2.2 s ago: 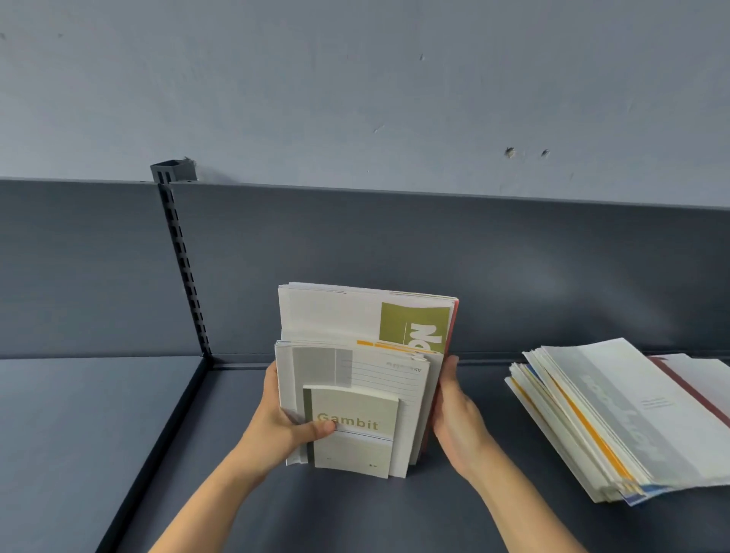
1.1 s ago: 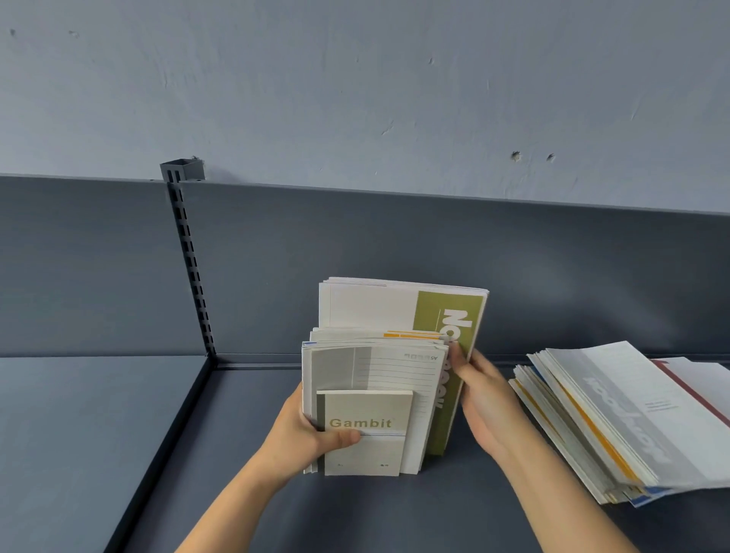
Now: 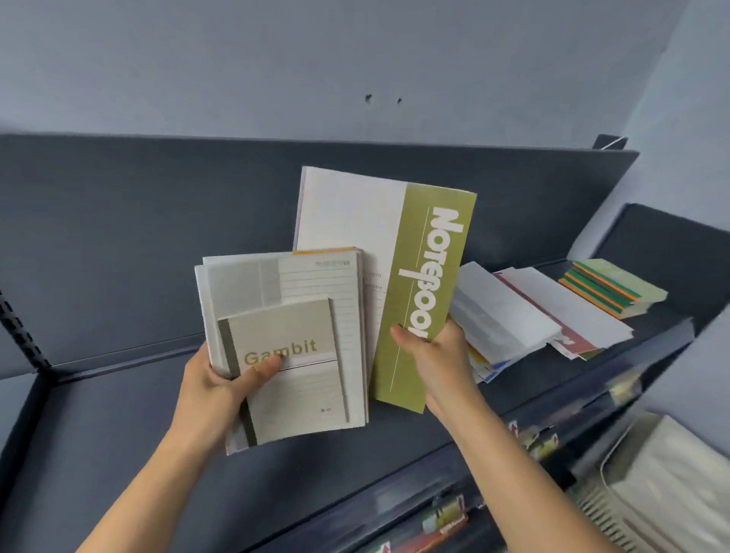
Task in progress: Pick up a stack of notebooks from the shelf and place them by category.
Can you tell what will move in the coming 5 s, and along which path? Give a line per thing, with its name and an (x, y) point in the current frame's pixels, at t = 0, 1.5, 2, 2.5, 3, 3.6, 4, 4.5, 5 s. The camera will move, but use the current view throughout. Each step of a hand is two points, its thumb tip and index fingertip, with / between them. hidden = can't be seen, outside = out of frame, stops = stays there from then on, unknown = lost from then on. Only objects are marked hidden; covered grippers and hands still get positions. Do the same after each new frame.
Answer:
small Gambit notebook: (285, 371) (498, 277) (505, 273) (520, 269) (539, 254) (522, 278) (502, 307) (515, 303) (597, 273)
large olive-and-white notebooks: (388, 285) (572, 308) (578, 304) stops
stack of grey-and-white notebooks: (283, 296) (500, 231) (501, 233) (511, 244) (518, 240) (489, 274) (475, 304) (484, 311) (488, 306)
left hand: (290, 361)/(272, 335) (501, 260)/(487, 257) (498, 238)/(501, 250) (506, 226)/(516, 213) (544, 234)/(525, 208) (487, 283)/(486, 270) (467, 302)/(446, 270) (483, 296)/(470, 286) (581, 332)/(575, 324)
right hand: (390, 326)/(398, 305) (566, 286)/(569, 270) (516, 268)/(519, 246) (525, 267)/(498, 269) (532, 266)/(511, 256) (525, 276)/(511, 258) (505, 297)/(496, 284) (536, 294)/(543, 304) (633, 277)/(624, 270)

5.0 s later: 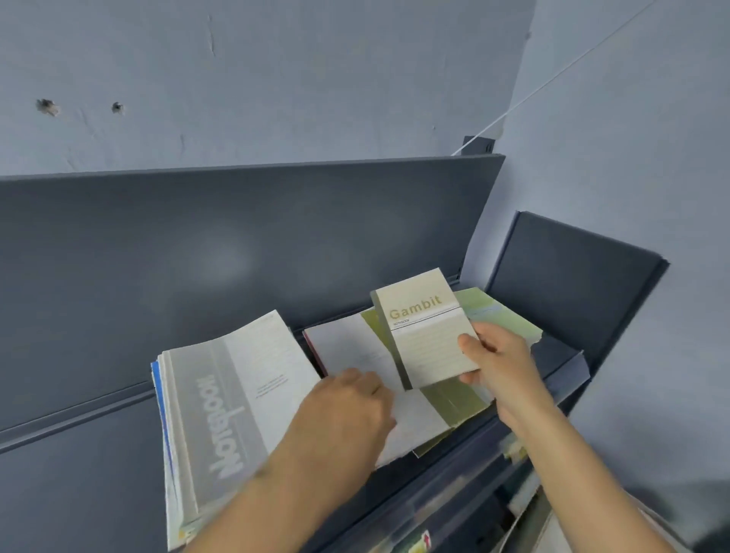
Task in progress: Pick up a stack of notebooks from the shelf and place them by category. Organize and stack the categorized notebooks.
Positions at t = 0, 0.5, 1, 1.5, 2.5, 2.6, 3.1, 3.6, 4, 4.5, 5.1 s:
small Gambit notebook: (424, 328) (494, 306) (485, 309) (482, 311) (482, 311) (482, 311) (482, 311) hidden hidden hidden hidden
stack of grey-and-white notebooks: (240, 405) (240, 405) (240, 405) (240, 405) (226, 415) (222, 413) (211, 422) (46, 417) outside outside outside
left hand: (379, 435)/(373, 422) (445, 366)/(421, 346) (445, 366)/(428, 353) (186, 403)/(164, 403) (181, 436)/(194, 434) (174, 438)/(189, 436) (169, 434)/(179, 435) outside outside outside outside
right hand: (462, 335)/(450, 326) (528, 303)/(515, 308) (489, 287)/(485, 274) (289, 365)/(304, 379) (263, 406)/(258, 377) (251, 397)/(251, 370) (236, 397)/(231, 376) (103, 394)/(122, 301) outside outside outside

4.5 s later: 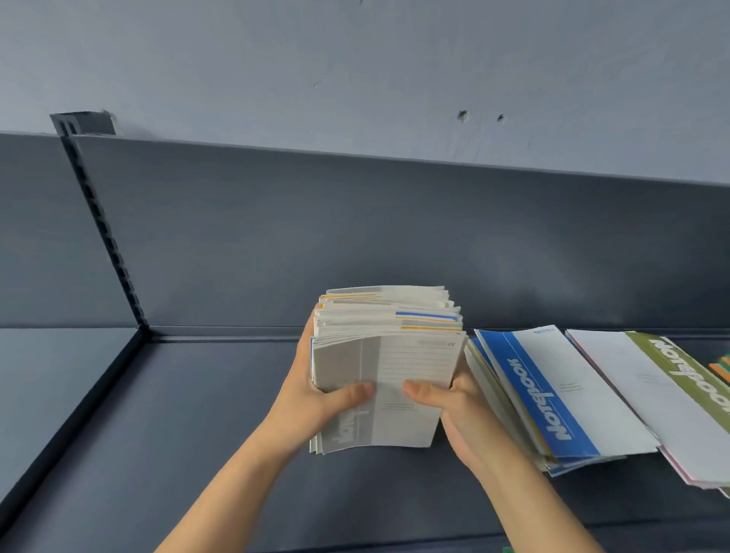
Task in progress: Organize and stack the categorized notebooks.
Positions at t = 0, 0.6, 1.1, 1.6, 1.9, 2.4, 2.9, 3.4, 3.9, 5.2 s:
stack of grey-and-white notebooks: (382, 376) (389, 379) (400, 368) (395, 370) (406, 373) (403, 375) (384, 379) (281, 374) (223, 402) (178, 402)
left hand: (380, 392)/(344, 310) (381, 394)/(322, 306) (387, 422)/(316, 337) (349, 412)/(328, 364) (356, 419)/(328, 380) (393, 411)/(340, 337) (372, 408)/(339, 367) (270, 367)/(249, 382) (199, 386)/(170, 414) (467, 412)/(453, 388)
right hand: (397, 394)/(407, 336) (402, 390)/(406, 336) (402, 403)/(396, 344) (406, 392)/(402, 344) (408, 386)/(408, 345) (394, 413)/(394, 363) (392, 414)/(402, 366) (292, 391)/(292, 387) (228, 408)/(228, 424) (579, 402)/(587, 396)

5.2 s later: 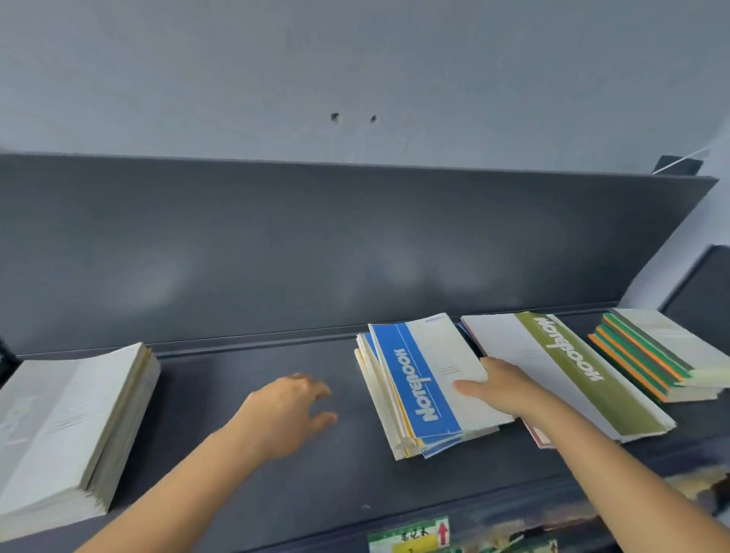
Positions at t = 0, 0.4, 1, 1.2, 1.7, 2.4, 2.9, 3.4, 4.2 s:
notebook stack with blue-and-white cover: (433, 380) (415, 385) (411, 383) (418, 382) (414, 375) (309, 377) (305, 379) (298, 371) (292, 366)
thin bunch of grey and yellow notebooks: hidden hidden hidden hidden hidden (428, 385) (428, 385) (423, 396) (451, 343)
left hand: (339, 406)/(333, 384) (408, 368)/(402, 392) (406, 386)/(397, 394) (405, 386)/(397, 391) (395, 381)/(392, 374) (274, 389)/(250, 345) (299, 379)/(267, 346) (290, 370)/(265, 340) (288, 365)/(262, 334)
right hand: (452, 383)/(465, 376) (449, 383)/(446, 371) (444, 361)/(451, 362) (434, 364)/(448, 361) (434, 363)/(438, 344) (320, 391)/(327, 352) (306, 382)/(320, 330) (418, 398)/(463, 360) (458, 358)/(459, 332)

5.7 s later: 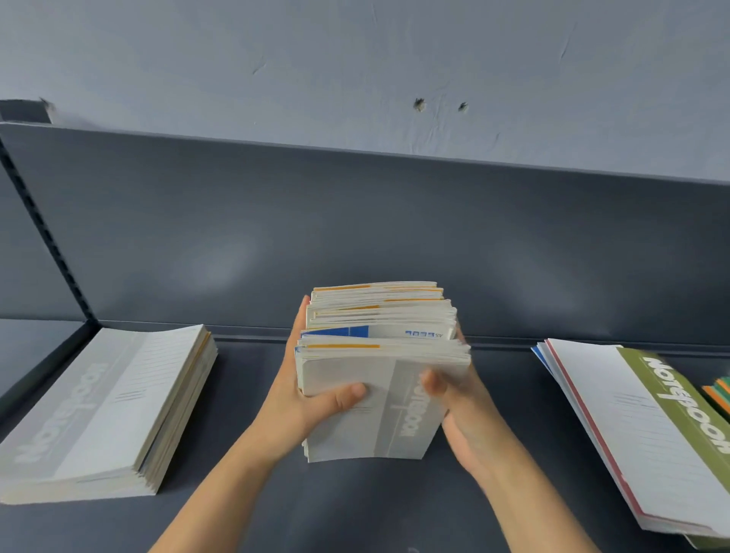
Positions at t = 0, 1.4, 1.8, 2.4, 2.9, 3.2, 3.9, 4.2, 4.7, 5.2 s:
notebook stack with blue-and-white cover: (379, 314) (373, 317) (379, 316) (375, 310) (383, 306) (384, 315) (402, 397) (279, 372) (48, 481) (22, 459)
thin bunch of grey and yellow notebooks: (379, 401) (370, 408) (376, 404) (380, 391) (393, 387) (438, 358) (489, 414) (369, 417) (78, 365) (62, 357)
left hand: (375, 392)/(326, 303) (365, 411)/(342, 328) (367, 410)/(344, 326) (359, 442)/(343, 346) (370, 421)/(343, 355) (434, 397)/(380, 344) (425, 407)/(404, 363) (325, 366)/(313, 364) (57, 377)/(86, 377) (50, 361)/(78, 370)
right hand: (404, 384)/(407, 314) (418, 393)/(413, 336) (406, 411)/(470, 318) (396, 374)/(398, 320) (393, 409)/(393, 362) (444, 343)/(413, 344) (456, 373)/(412, 387) (382, 385)/(363, 396) (132, 342)/(123, 347) (112, 346)/(116, 348)

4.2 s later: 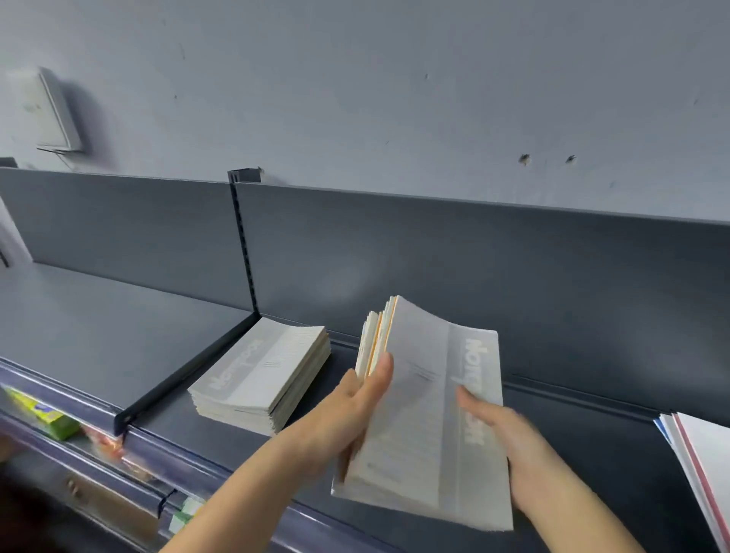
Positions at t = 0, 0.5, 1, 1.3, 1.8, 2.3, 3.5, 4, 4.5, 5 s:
large olive-and-white notebooks: (707, 468) (707, 468) (707, 468) (707, 468) (707, 468) (707, 468) outside outside outside (724, 420)
notebook stack with blue-and-white cover: (371, 353) (233, 392) (217, 383) (218, 386) (223, 392) (228, 391) hidden hidden hidden hidden
thin bunch of grey and yellow notebooks: (431, 405) (262, 330) (249, 328) (246, 334) (253, 338) (259, 338) hidden hidden hidden hidden
left hand: (399, 348)/(397, 362) (245, 334)/(257, 340) (239, 329)/(250, 339) (237, 339)/(248, 348) (240, 343)/(252, 348) (256, 331)/(264, 290) outside outside/(725, 524) outside/(721, 524) (632, 421)/(612, 392)
right hand: (451, 391)/(435, 399) (285, 322)/(279, 326) (271, 326)/(272, 329) (267, 331)/(270, 339) (282, 338)/(283, 343) (283, 341)/(290, 347) outside outside outside outside

